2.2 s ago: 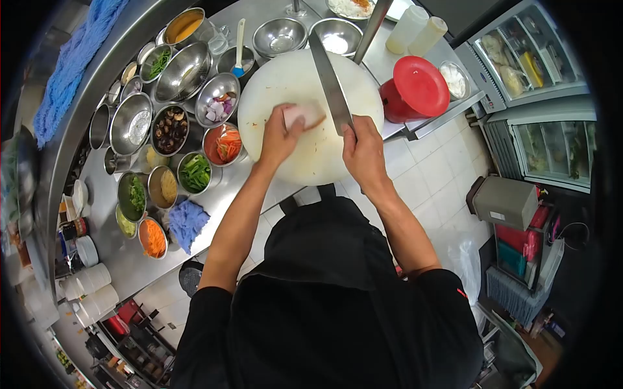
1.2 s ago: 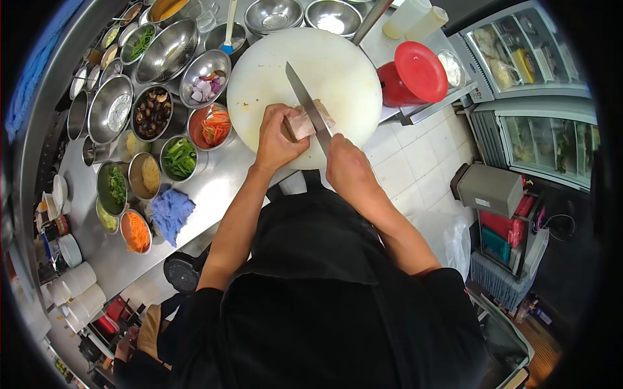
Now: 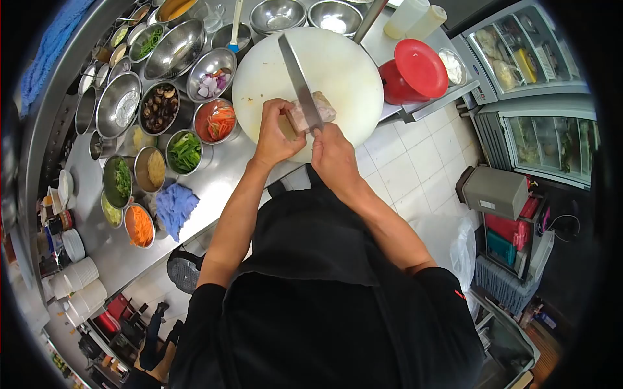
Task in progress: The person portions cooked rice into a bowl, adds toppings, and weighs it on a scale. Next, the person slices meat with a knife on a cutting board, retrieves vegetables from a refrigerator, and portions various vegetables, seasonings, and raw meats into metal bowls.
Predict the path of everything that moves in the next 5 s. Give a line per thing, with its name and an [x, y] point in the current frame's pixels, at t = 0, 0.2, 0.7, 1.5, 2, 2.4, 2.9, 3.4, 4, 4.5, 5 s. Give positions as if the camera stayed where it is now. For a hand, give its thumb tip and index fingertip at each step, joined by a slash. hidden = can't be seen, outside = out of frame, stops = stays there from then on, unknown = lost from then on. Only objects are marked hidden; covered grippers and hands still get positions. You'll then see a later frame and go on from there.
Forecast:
steel cleaver: [303, 89] [299, 92] [301, 110] [321, 87] [328, 103] [339, 56] [316, 81] stops
piece of pork belly: [310, 113] [306, 113] [307, 112] [336, 106] [331, 106] [318, 97] [196, 107] [174, 68] [192, 60] [179, 67] [186, 59]
basting brush with blue bristles: [236, 25] [236, 25] [236, 25] [236, 25] [236, 25] [236, 25] [236, 25] [224, 37] [208, 55] [204, 53] [200, 51]
left hand: [301, 130]/[291, 107] [300, 131]/[293, 111] [298, 129]/[292, 110] [319, 124]/[316, 105] [318, 120]/[316, 104] [310, 106]/[301, 94] [187, 120]/[210, 100] [162, 75]/[187, 58] [177, 58]/[198, 47] [162, 68]/[183, 55] [165, 59]/[191, 45]
right hand: [319, 135]/[325, 137] [318, 138]/[322, 138] [328, 150]/[328, 148] [339, 130]/[343, 128] [347, 131]/[347, 128] [362, 92]/[357, 77] [246, 16]/[259, 10] outside outside outside outside

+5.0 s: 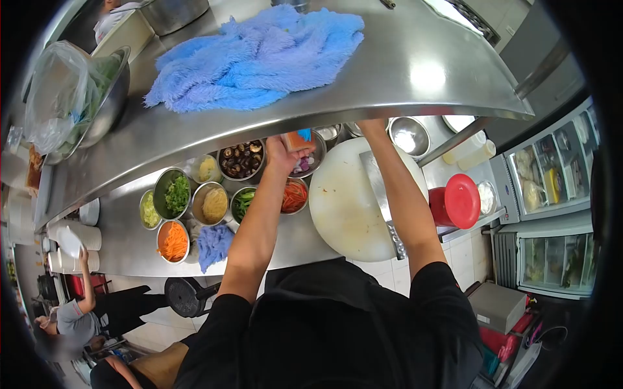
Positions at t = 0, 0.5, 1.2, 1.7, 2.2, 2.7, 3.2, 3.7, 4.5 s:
piece of pork belly: [298, 141] [278, 147] [280, 185] [257, 237] [129, 293] [134, 268] [121, 204] [110, 240] hidden
basting brush with blue bristles: [305, 133] [326, 127] [320, 113] [320, 113] [320, 113] [320, 113] [320, 113] [320, 113] hidden
small steel bowl: [354, 128] [354, 128] [384, 112] [275, 222] [148, 285] [139, 265] [123, 204] [110, 241] hidden
left hand: [270, 121]/[295, 119] [250, 137]/[275, 129] [261, 174]/[273, 162] [246, 223]/[233, 216] [148, 297]/[145, 294] [143, 276]/[137, 275] [133, 219]/[132, 218] [219, 263]/[206, 256] [452, 306]/[456, 299]
right hand: [344, 97]/[349, 83] [360, 88]/[365, 78] [401, 107]/[405, 106] [306, 209]/[309, 206] [175, 274]/[176, 263] [190, 277]/[194, 269] [219, 289]/[226, 282] [291, 312]/[295, 303] [480, 338]/[477, 337]

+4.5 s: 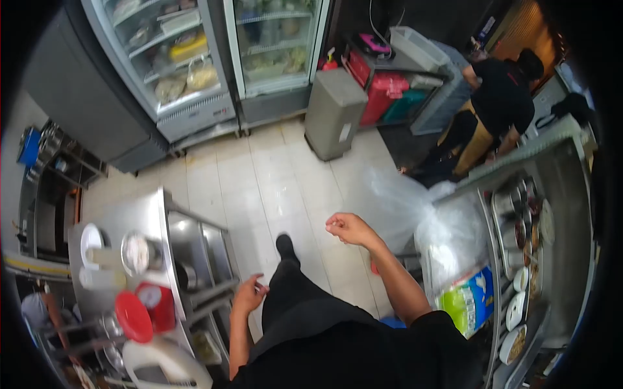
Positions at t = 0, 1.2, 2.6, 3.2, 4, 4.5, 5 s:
glass refrigerator door: [275, 39] [275, 39] outside outside [150, 47] [128, 54] [139, 42]
left hand: [267, 290]/[261, 277] [284, 104]/[276, 107] [290, 101]/[283, 100] [303, 85]/[291, 77] [253, 101]/[236, 104] [220, 105]/[207, 112] [206, 99]/[197, 106]
right hand: [328, 231]/[330, 229] [334, 15]/[340, 14] [326, 12]/[342, 15] [311, 32]/[325, 28] outside outside outside

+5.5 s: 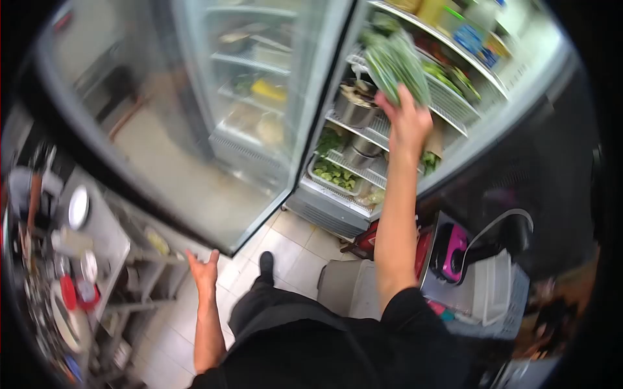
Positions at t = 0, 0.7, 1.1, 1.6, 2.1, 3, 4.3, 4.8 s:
small steel bowl: hidden [51, 275] [51, 275] [51, 275] [51, 275] [51, 275] [60, 268] [51, 296]
glass refrigerator door: [200, 117] [235, 219] stops
clear plastic bag: [397, 66] [129, 350] [102, 378] [65, 359] hidden [42, 313] [41, 317] [38, 313]
bunch of green beans: [397, 68] [147, 333] [124, 368] [83, 352] [70, 334] [53, 303] [57, 318] [54, 301]
left hand: [222, 251]/[209, 232] [122, 357]/[127, 355] [91, 375]/[101, 376] unknown
right hand: [409, 79]/[412, 70] [144, 368]/[137, 357] [104, 380]/[94, 377] unknown

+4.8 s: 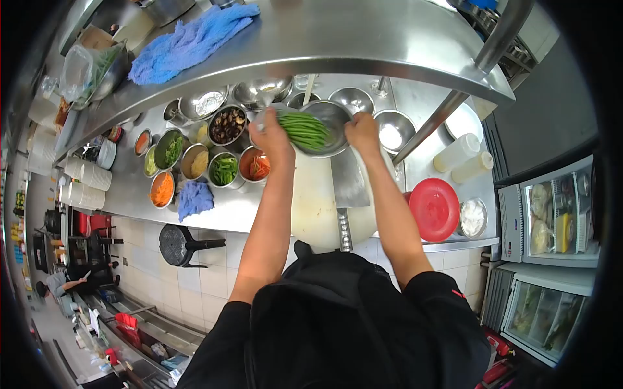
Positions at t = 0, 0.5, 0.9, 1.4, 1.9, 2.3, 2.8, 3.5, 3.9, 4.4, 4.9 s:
small steel bowl: [323, 128] [262, 155] [186, 172] [138, 209] [124, 169] stops
small steel bowl: [351, 103] [351, 103] [351, 103] [351, 103] [351, 103] [351, 103] [354, 105] [354, 96] [233, 186] [217, 205] [230, 195]
clear plastic bag: [284, 126] [213, 148] [136, 180] [121, 222] [123, 207] [152, 231] [194, 220] [218, 215] [215, 229] [203, 242] [211, 236]
bunch of green beans: [303, 129] [260, 154] [197, 167] [151, 207] [132, 173] hidden hidden hidden hidden hidden hidden
handful of carrot strips: hidden hidden hidden hidden hidden hidden hidden hidden hidden [249, 170] [223, 199]
left hand: [269, 111]/[274, 115] [192, 152]/[200, 144] [129, 198]/[130, 185] [121, 226]/[122, 220] [117, 210]/[120, 208] [142, 220]/[141, 218] [198, 193]/[201, 194] [226, 209]/[228, 212] [213, 198]/[214, 194] [202, 217]/[200, 214] [212, 208]/[210, 205]
right hand: [351, 121]/[355, 124] [286, 144]/[288, 147] [196, 162]/[198, 164] [143, 204]/[146, 199] [155, 175]/[157, 167] [365, 109]/[370, 108] [374, 109]/[382, 111] [369, 103]/[374, 109] [250, 178]/[253, 176] [252, 165]/[251, 166] [224, 189]/[222, 184]

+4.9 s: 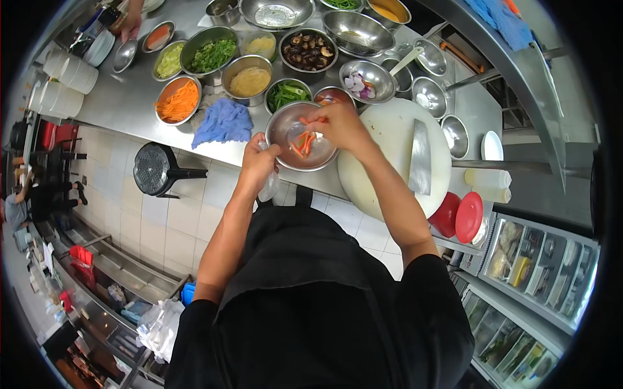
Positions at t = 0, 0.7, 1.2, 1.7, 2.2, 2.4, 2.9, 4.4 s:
small steel bowl: [303, 136] [260, 191] [225, 218] [207, 226] [237, 200] [273, 216] [338, 315] outside
clear plastic bag: [268, 185] [237, 223] [215, 228] [199, 255] [212, 228] [233, 235] [299, 294] hidden
handful of carrot strips: [304, 142] [251, 194] [221, 219] [205, 226] [233, 200] [271, 217] [341, 323] outside
white serving dish: hidden hidden hidden hidden [265, 174] [293, 199] [336, 336] outside
left hand: [280, 147]/[275, 142] [241, 196]/[242, 190] [217, 227]/[216, 225] [199, 238]/[197, 235] [218, 208]/[217, 205] [249, 217]/[248, 211] [319, 292]/[323, 288] outside
right hand: [311, 130]/[309, 122] [254, 192]/[247, 184] [277, 159]/[280, 169] [277, 127]/[276, 135] [284, 174]/[283, 181] [294, 227]/[292, 235] [326, 350]/[322, 351] outside

